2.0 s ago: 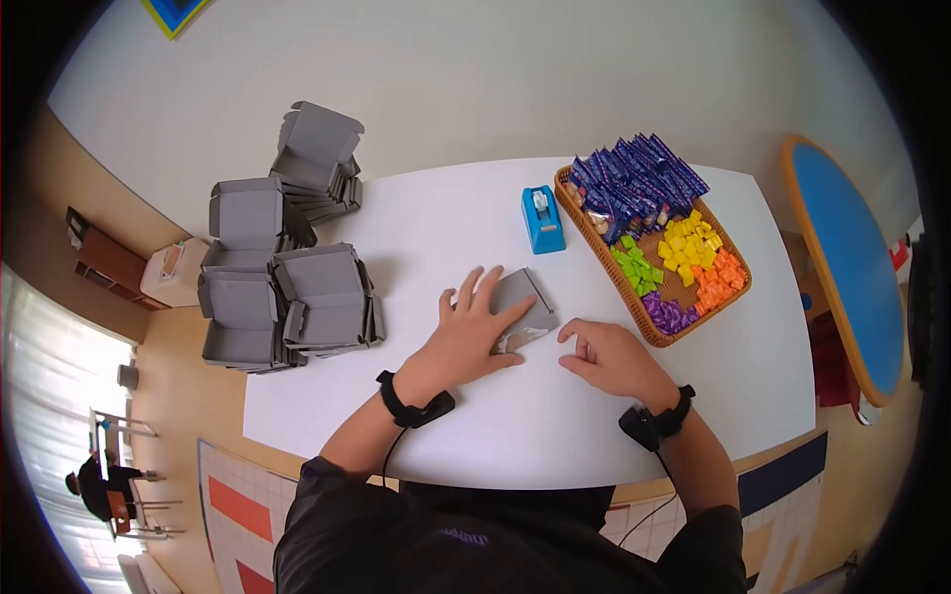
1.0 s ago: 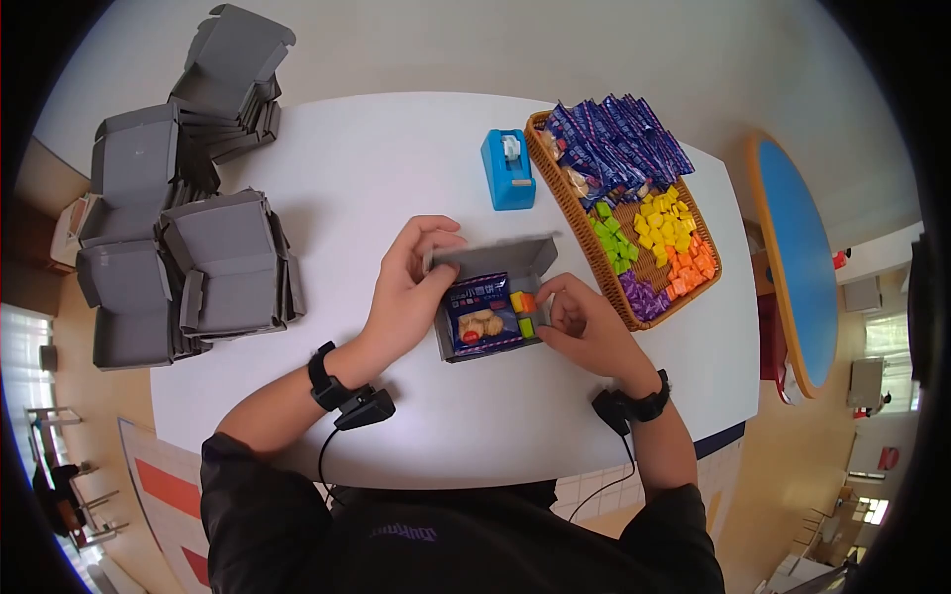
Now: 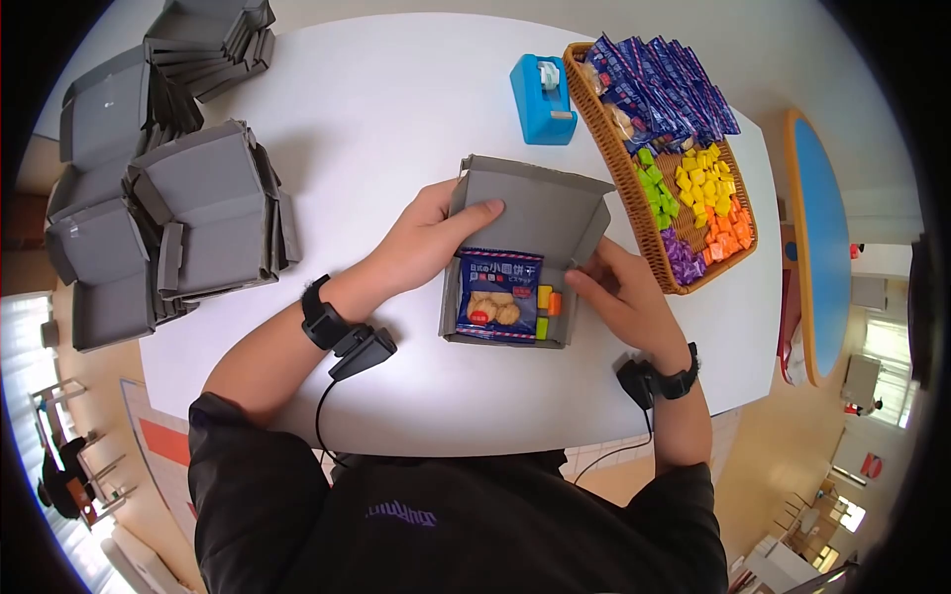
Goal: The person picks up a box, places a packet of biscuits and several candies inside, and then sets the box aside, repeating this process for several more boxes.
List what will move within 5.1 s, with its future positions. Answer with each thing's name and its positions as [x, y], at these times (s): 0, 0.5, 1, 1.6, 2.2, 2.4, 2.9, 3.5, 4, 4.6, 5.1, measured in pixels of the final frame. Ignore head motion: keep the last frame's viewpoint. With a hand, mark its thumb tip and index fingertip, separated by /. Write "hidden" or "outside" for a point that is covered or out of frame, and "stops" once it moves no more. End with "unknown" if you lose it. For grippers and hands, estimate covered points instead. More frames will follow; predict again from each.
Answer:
gray cardboard box: [516, 258] [516, 260] [515, 259] [514, 259] [515, 259] [516, 260] [515, 260] [515, 259] [526, 261] [539, 265] [534, 251]
blue biscuit packet: [498, 296] [498, 296] [498, 296] [498, 296] [498, 296] [498, 296] [498, 296] [498, 296] [498, 296] [556, 284] [607, 274]
left hand: [497, 200]/[512, 199] [503, 208]/[513, 205] [503, 210]/[513, 205] [484, 226]/[506, 212] [498, 223]/[510, 211] [499, 221]/[508, 212] [501, 221]/[510, 206] [504, 220]/[510, 196] [511, 222]/[524, 216] [522, 218]/[542, 206] [505, 211]/[513, 214]
right hand: [572, 278]/[577, 260] [566, 285]/[576, 268] [567, 286]/[570, 260] [566, 287]/[572, 262] [567, 286]/[577, 267] [567, 287]/[576, 267] [567, 287]/[574, 266] [567, 287]/[569, 261] [580, 282]/[601, 286] [550, 320]/[560, 291] [597, 303]/[611, 263]

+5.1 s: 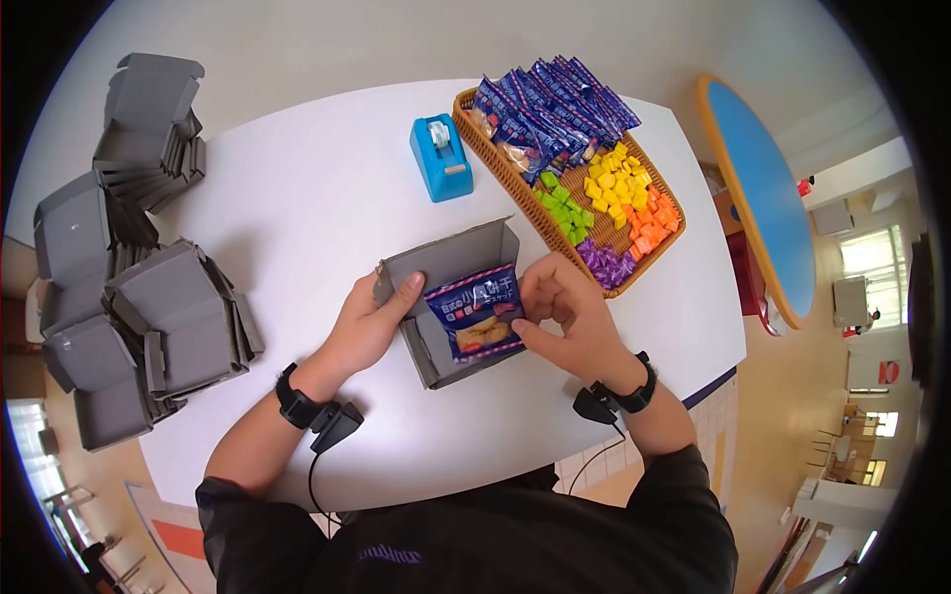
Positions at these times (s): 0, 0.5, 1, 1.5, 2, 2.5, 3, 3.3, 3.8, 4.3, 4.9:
blue biscuit packet: [477, 313] [513, 306] [505, 293] [521, 303] [566, 142] [517, 129] [511, 130] [516, 122] [509, 110] hidden hidden
right hand: [518, 331]/[520, 292] [523, 316]/[512, 275] [521, 305]/[506, 270] [533, 313]/[524, 243] [566, 164]/[580, 137] [528, 155]/[534, 128] [510, 154]/[526, 137] [521, 145]/[537, 129] [517, 120]/[530, 117] [511, 186]/[527, 171] [498, 342]/[489, 334]

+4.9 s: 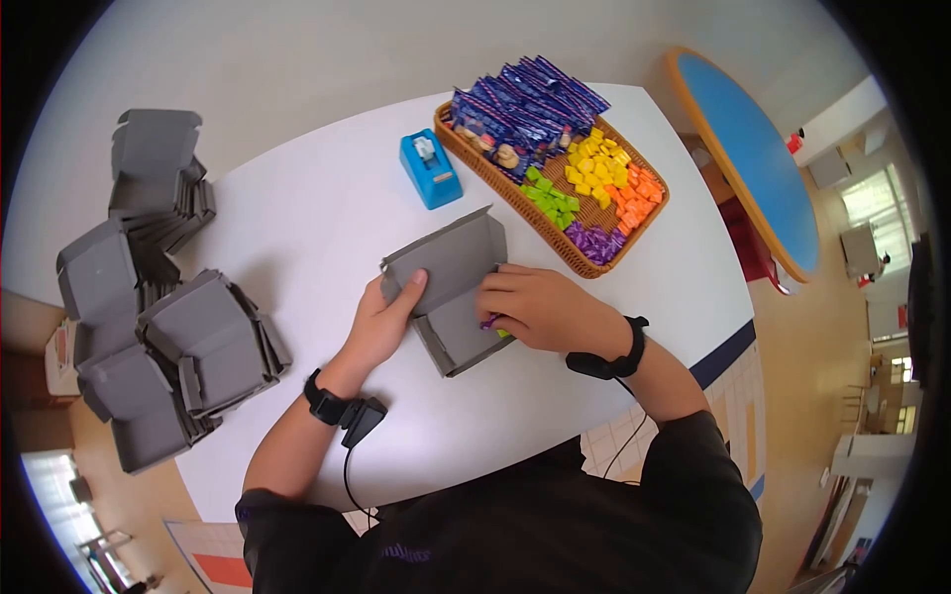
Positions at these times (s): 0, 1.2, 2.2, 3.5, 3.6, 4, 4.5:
yellow candy: [489, 304] [489, 304] [489, 304] [589, 184] hidden hidden hidden
right hand: [501, 325]/[491, 318] [509, 322]/[502, 306] [648, 179]/[651, 180] [586, 201]/[588, 185] [605, 182]/[611, 165] [543, 305]/[530, 291] [525, 333]/[516, 322]

